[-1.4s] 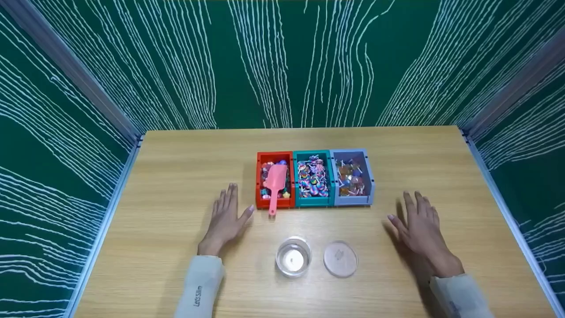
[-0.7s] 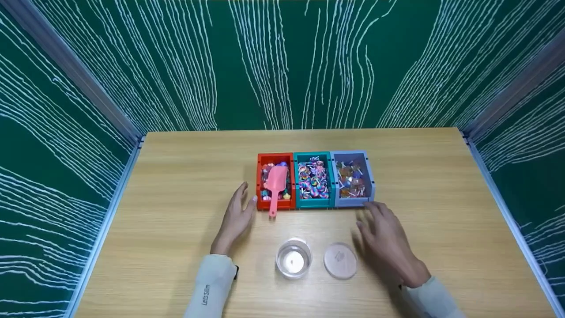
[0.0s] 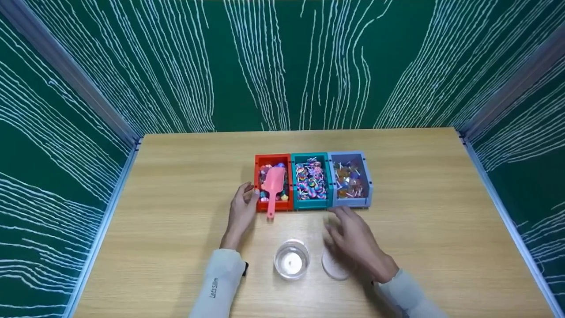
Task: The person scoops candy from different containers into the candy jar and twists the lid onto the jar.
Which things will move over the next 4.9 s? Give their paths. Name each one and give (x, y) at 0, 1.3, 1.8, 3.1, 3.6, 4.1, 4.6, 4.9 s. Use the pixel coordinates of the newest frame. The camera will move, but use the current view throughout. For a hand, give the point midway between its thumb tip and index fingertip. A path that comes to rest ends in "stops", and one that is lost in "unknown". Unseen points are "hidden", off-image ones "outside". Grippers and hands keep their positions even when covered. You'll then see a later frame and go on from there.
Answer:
pink plastic scoop: (274, 186) (274, 186) (274, 186) (274, 186) (273, 190) (276, 196) (280, 203) (279, 201)
right hand: (339, 216) (315, 214) (302, 211) (286, 206) (286, 206) (289, 204) (293, 205) (291, 200)

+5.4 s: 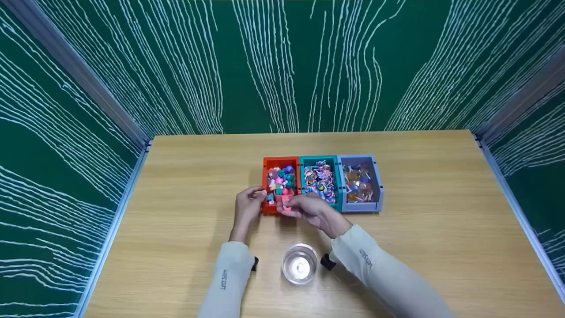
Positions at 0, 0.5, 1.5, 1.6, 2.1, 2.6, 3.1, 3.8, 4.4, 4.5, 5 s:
pink plastic scoop: (284, 201) (283, 199) (285, 198) (286, 198) (286, 198) (288, 198) (291, 200) (298, 207) (312, 216) (315, 217) (327, 227)
left hand: (276, 189) (276, 189) (276, 189) (276, 189) (276, 189) (276, 189) (276, 189) (273, 193) (295, 224) (299, 233) (308, 259)
right hand: (295, 201) (296, 203) (298, 207) (299, 207) (298, 211) (302, 210) (307, 215) (315, 223) (330, 232) (333, 233) (346, 244)

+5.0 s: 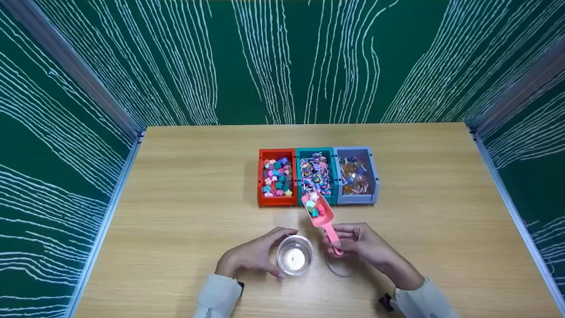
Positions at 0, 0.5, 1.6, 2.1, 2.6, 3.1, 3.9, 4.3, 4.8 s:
pink plastic scoop: (322, 219) (328, 234) (322, 259) (319, 257) (318, 255) (318, 255) (320, 226) (312, 217) (306, 211)
left hand: (303, 250) (307, 251) (309, 247) (310, 247) (310, 247) (310, 246) (272, 191) (269, 180) (271, 180)
right hand: (341, 235) (348, 250) (348, 273) (344, 270) (343, 269) (346, 269) (341, 242) (334, 231) (327, 226)

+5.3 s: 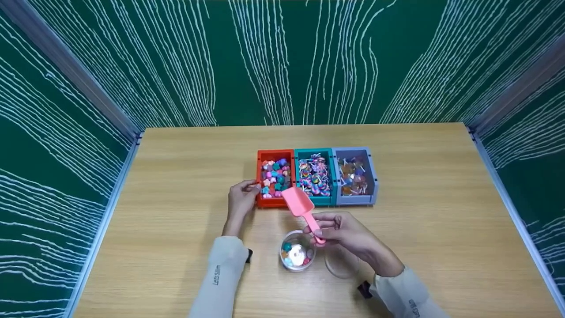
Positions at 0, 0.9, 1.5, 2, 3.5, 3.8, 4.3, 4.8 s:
pink plastic scoop: (302, 209) (288, 203) (285, 200) (286, 198) (278, 189) stops
right hand: (324, 223) (307, 212) (303, 206) (301, 203) (293, 194) stops

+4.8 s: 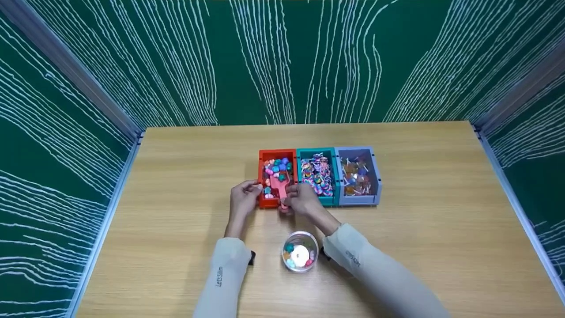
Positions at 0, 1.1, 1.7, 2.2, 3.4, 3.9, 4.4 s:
pink plastic scoop: (281, 186) (280, 187) (279, 186) (281, 186) (285, 189) (291, 194) (305, 202)
right hand: (295, 195) (295, 197) (295, 193) (297, 196) (305, 202) (312, 209) (328, 216)

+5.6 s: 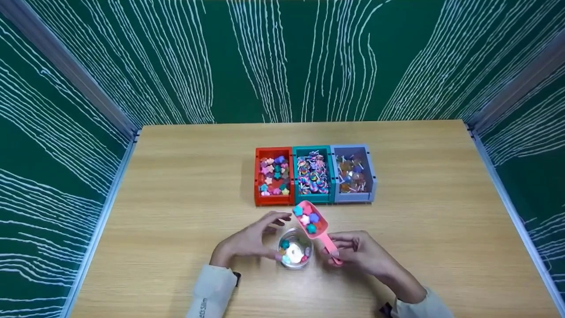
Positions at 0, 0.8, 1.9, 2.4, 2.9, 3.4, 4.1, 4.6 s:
pink plastic scoop: (315, 227) (320, 247) (320, 253) (319, 252) (317, 251) (316, 250) (316, 240) (315, 219)
left hand: (300, 231) (306, 243) (307, 245) (306, 244) (306, 244) (307, 246) (307, 244) (305, 233)
right hand: (339, 243) (347, 261) (350, 265) (348, 263) (346, 262) (345, 259) (345, 250) (339, 230)

